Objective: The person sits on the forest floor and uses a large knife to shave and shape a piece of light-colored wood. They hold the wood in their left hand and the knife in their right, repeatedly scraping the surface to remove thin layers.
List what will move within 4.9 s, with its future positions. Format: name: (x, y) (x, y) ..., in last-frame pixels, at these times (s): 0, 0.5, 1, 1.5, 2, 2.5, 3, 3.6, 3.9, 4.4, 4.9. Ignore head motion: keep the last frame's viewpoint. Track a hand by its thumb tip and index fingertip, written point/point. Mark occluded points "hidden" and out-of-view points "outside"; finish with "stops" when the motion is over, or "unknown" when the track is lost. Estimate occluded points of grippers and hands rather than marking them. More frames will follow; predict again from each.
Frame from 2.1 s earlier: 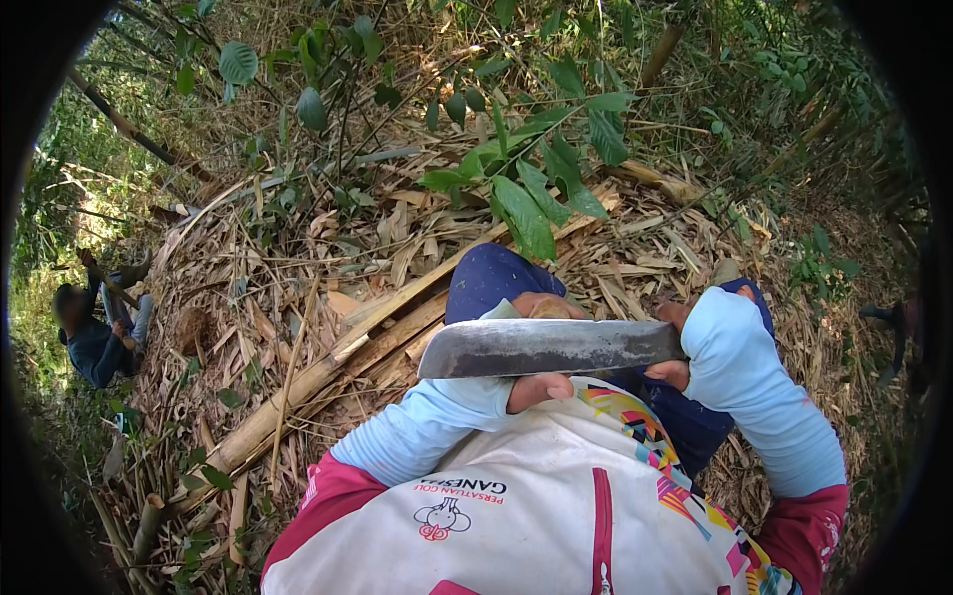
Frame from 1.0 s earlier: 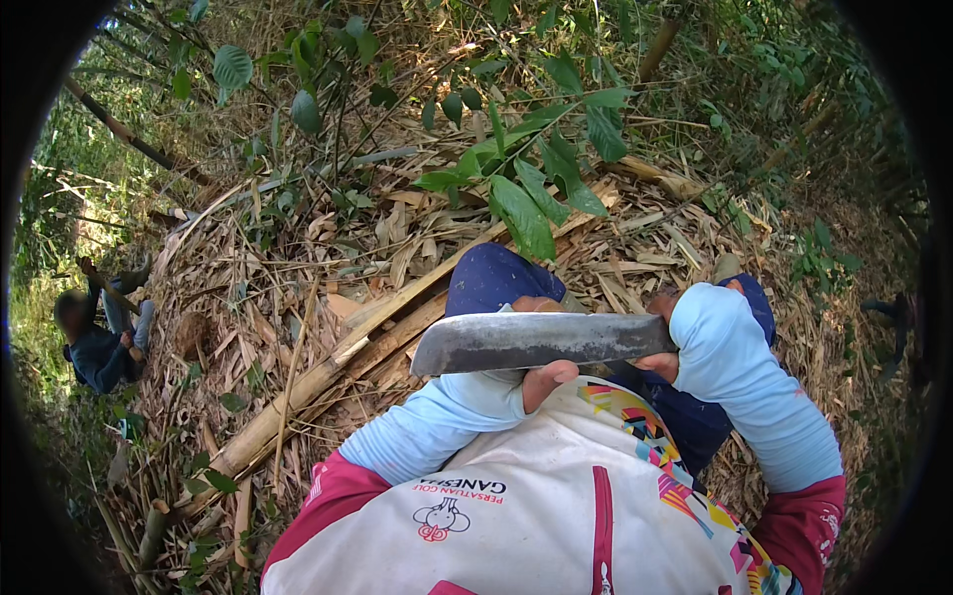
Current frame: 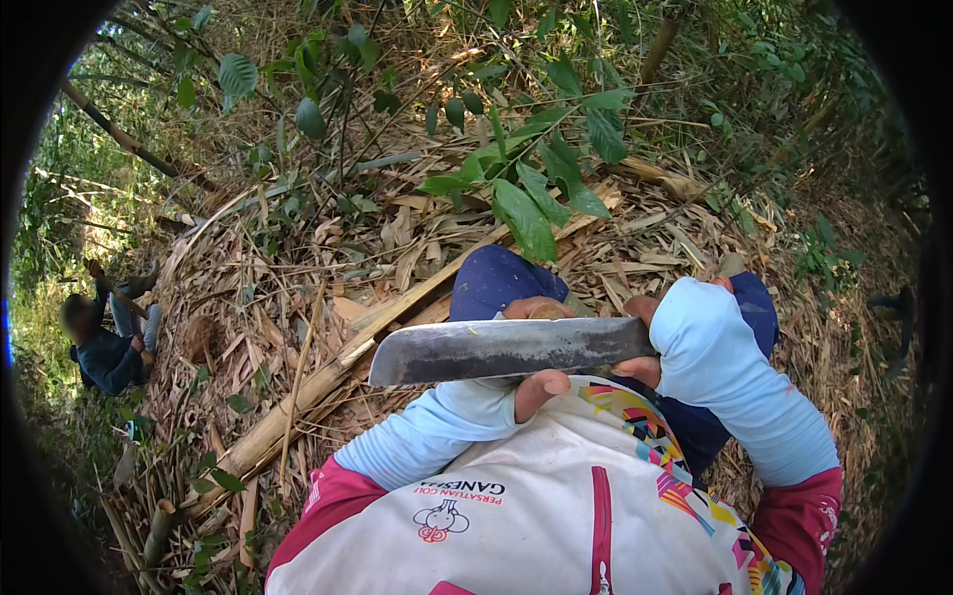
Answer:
large machete knife: (543, 347) (536, 348) (540, 346) (559, 350) (574, 340) (582, 331) (594, 345) (596, 334) (642, 240) (679, 249) (651, 253)
carved bamboo scoop: (545, 311) (539, 314) (538, 314) (527, 315) (525, 307) (523, 308) (521, 310) (519, 301) (511, 317) (478, 317) (472, 311)
left hand: (575, 395)/(564, 324) (568, 380)/(565, 329) (569, 374)/(560, 330) (570, 400)/(545, 320) (555, 376)/(555, 332) (560, 354)/(552, 319) (563, 397)/(552, 337) (552, 358)/(540, 315) (548, 331)/(527, 295) (439, 279)/(477, 240) (475, 280)/(469, 250)
right hand: (615, 381)/(641, 309) (607, 381)/(628, 309) (610, 377)/(635, 313) (624, 384)/(651, 319) (640, 380)/(665, 313) (652, 366)/(674, 305) (658, 377)/(678, 326) (661, 371)/(684, 326) (674, 304)/(682, 291) (678, 316)/(684, 294) (650, 341)/(666, 302)

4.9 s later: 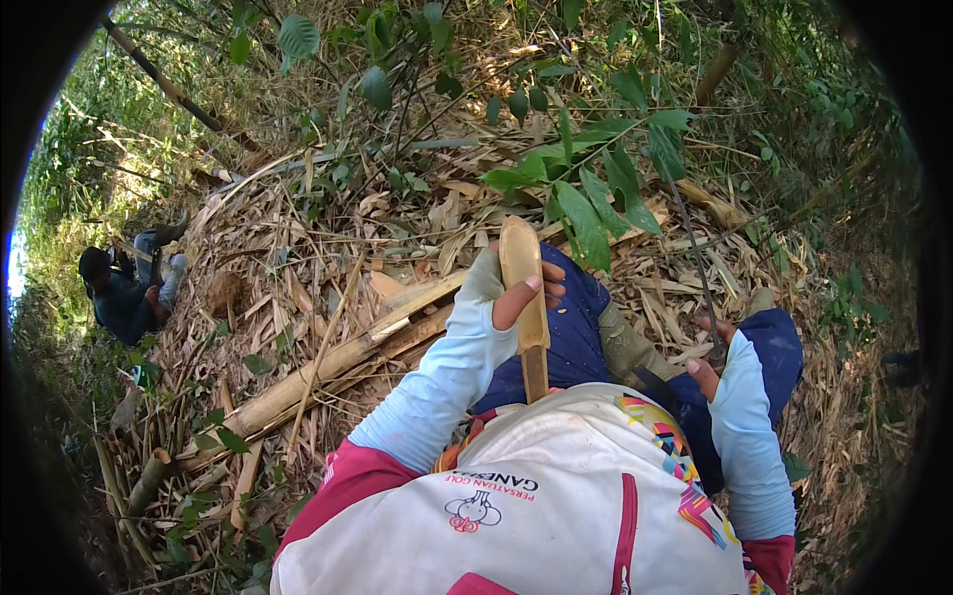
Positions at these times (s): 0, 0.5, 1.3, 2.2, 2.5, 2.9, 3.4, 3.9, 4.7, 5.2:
large machete knife: (700, 275) (677, 285) (679, 284) (675, 282) stops
carved bamboo scoop: (526, 305) (539, 296) (538, 301) (535, 301) (535, 301) (535, 301) (533, 302) (531, 301) (539, 303) (546, 307)
left hand: (535, 273)/(530, 243) (551, 288)/(555, 262) (552, 303)/(549, 281) (549, 301)/(544, 284) (551, 300)/(542, 282) (551, 300)/(543, 284) (549, 301)/(542, 283) (547, 299)/(539, 283) (558, 301)/(555, 262) (566, 314)/(562, 268)
right hand: (688, 361)/(706, 325) (672, 373)/(693, 332) (675, 371)/(691, 325) (673, 371)/(691, 325) (671, 371)/(690, 326) stops

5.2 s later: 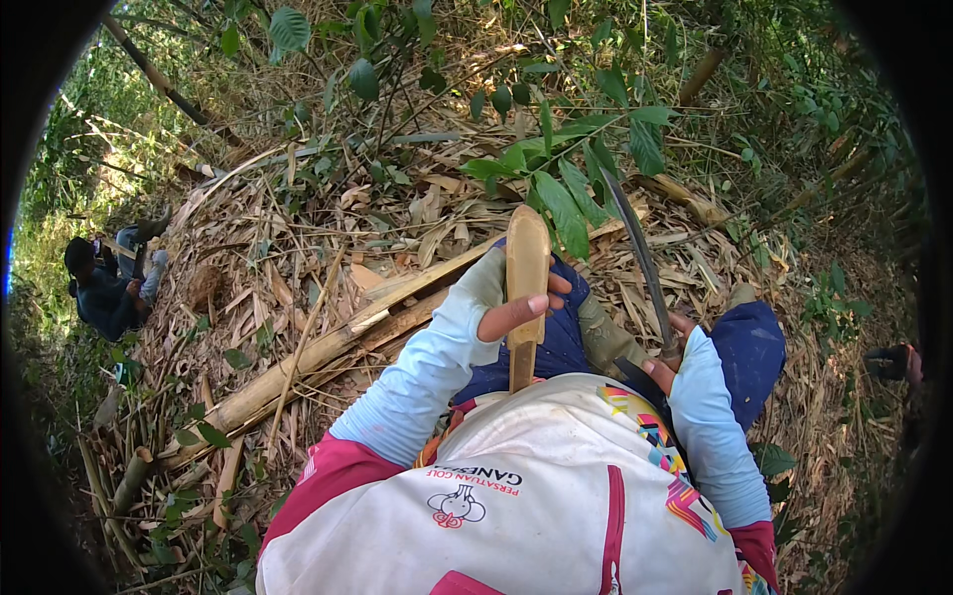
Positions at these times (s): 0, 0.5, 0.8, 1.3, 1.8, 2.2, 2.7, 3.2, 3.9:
large machete knife: (652, 278) (703, 260) (697, 276) (732, 289) (782, 202) (761, 210) (764, 222) (714, 253) (650, 244)
carved bamboo scoop: (526, 293) (545, 289) (554, 268) (594, 255) (637, 287) (624, 264) (561, 191) (530, 149) (542, 161)
left hand: (546, 299)/(542, 255) (551, 269)/(562, 250) (570, 232)/(583, 218) (618, 318)/(614, 246) (599, 343)/(653, 275) (579, 287)/(612, 204) (474, 135)/(517, 101) (430, 40)/(513, 30) (412, 35)/(495, 48)
right hand: (650, 367)/(666, 319) (680, 322)/(698, 273) (671, 340)/(691, 292) (688, 346)/(706, 303) (754, 289)/(739, 202) (700, 285)/(716, 213) (671, 299)/(705, 227) (686, 372)/(691, 311) (680, 360)/(668, 354)

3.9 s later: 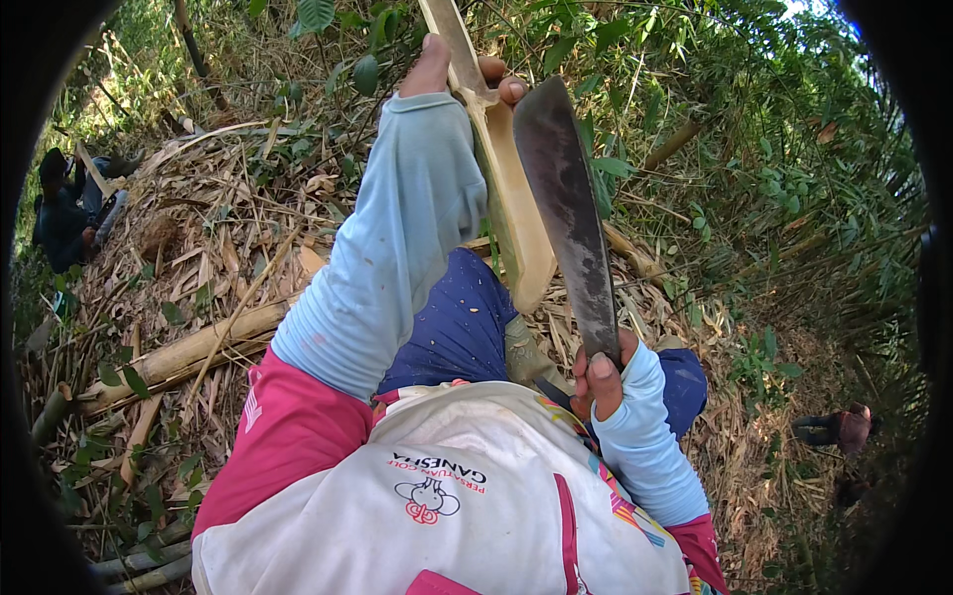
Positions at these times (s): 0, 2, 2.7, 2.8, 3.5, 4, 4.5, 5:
large machete knife: (581, 253) (578, 272) (583, 276) (584, 276) (581, 286) (583, 291) (584, 296) (577, 307)
carved bamboo scoop: (502, 164) (505, 178) (521, 180) (523, 179) (516, 163) (515, 153) (519, 142) (511, 134)
left hand: (433, 41)/(490, 69) (421, 22)/(497, 51) (431, 20)/(520, 48) (436, 20)/(526, 47) (430, 13)/(514, 33) (422, 6)/(505, 21) outside/(510, 9) outside/(493, 3)
right hand: (596, 354)/(586, 356) (576, 359)/(574, 353) (583, 361)/(578, 362) (584, 361)/(578, 364) (584, 369)/(577, 375) (585, 370)/(579, 382) (586, 371)/(579, 379) (585, 380)/(580, 389)

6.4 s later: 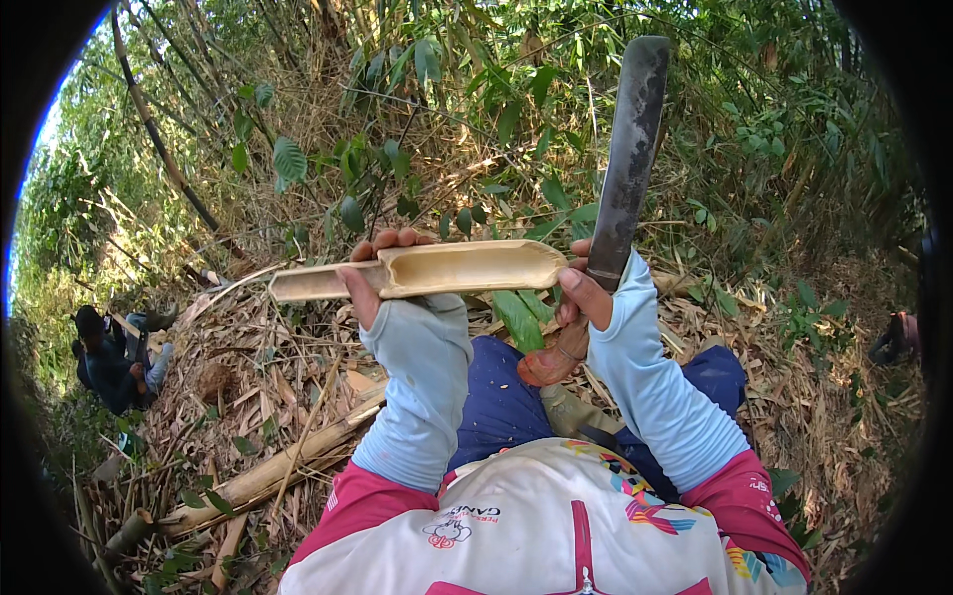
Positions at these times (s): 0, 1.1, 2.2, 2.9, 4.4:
large machete knife: (618, 216) (635, 174) (622, 174) (666, 339) (540, 419)
carved bamboo scoop: (432, 271) (537, 309) (587, 332) (517, 329) (499, 334)
left hand: (339, 272)/(364, 246) (484, 357)/(519, 325) (599, 322)/(599, 283) (511, 284)/(528, 261) (451, 401)/(514, 304)
right hand: (563, 272)/(575, 249) (592, 217)/(600, 197) (604, 256)/(604, 219) (644, 412)/(649, 383) (596, 484)/(592, 429)

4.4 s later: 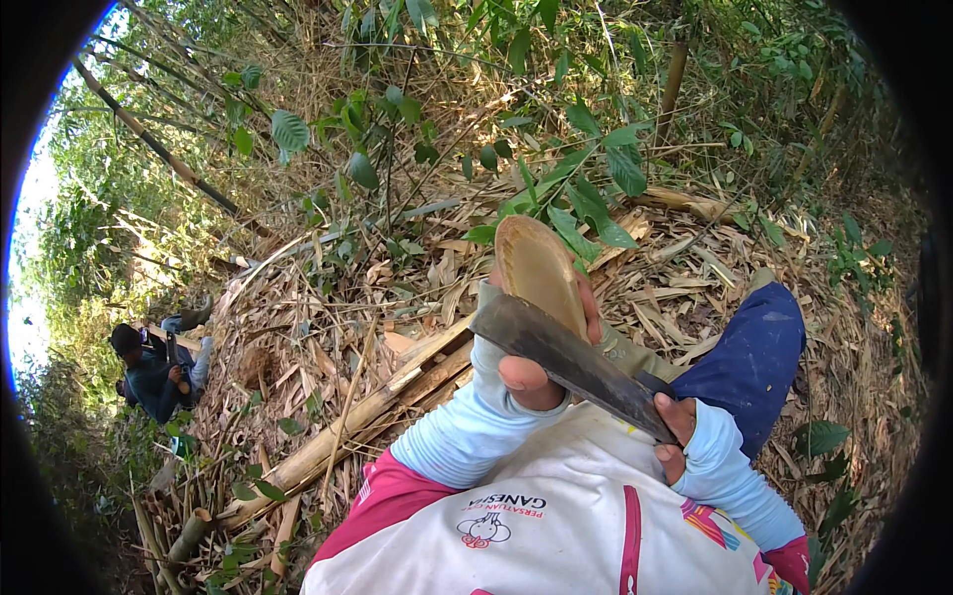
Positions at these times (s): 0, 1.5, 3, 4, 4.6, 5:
large machete knife: (596, 379) (648, 314) (713, 364) (685, 368) (671, 364) (653, 351)
carved bamboo scoop: (542, 290) (510, 292) (598, 314) (566, 324) (562, 304) (549, 284)
left hand: (485, 390)/(558, 247) (438, 281)/(506, 217) (607, 378)/(596, 330) (592, 363)/(575, 314) (583, 368)/(579, 288) (566, 340)/(570, 298)
right hand: (656, 450)/(655, 392) (677, 404)/(675, 351) (807, 414)/(789, 354) (757, 434)/(750, 375) (754, 435)/(740, 374) (738, 421)/(723, 361)

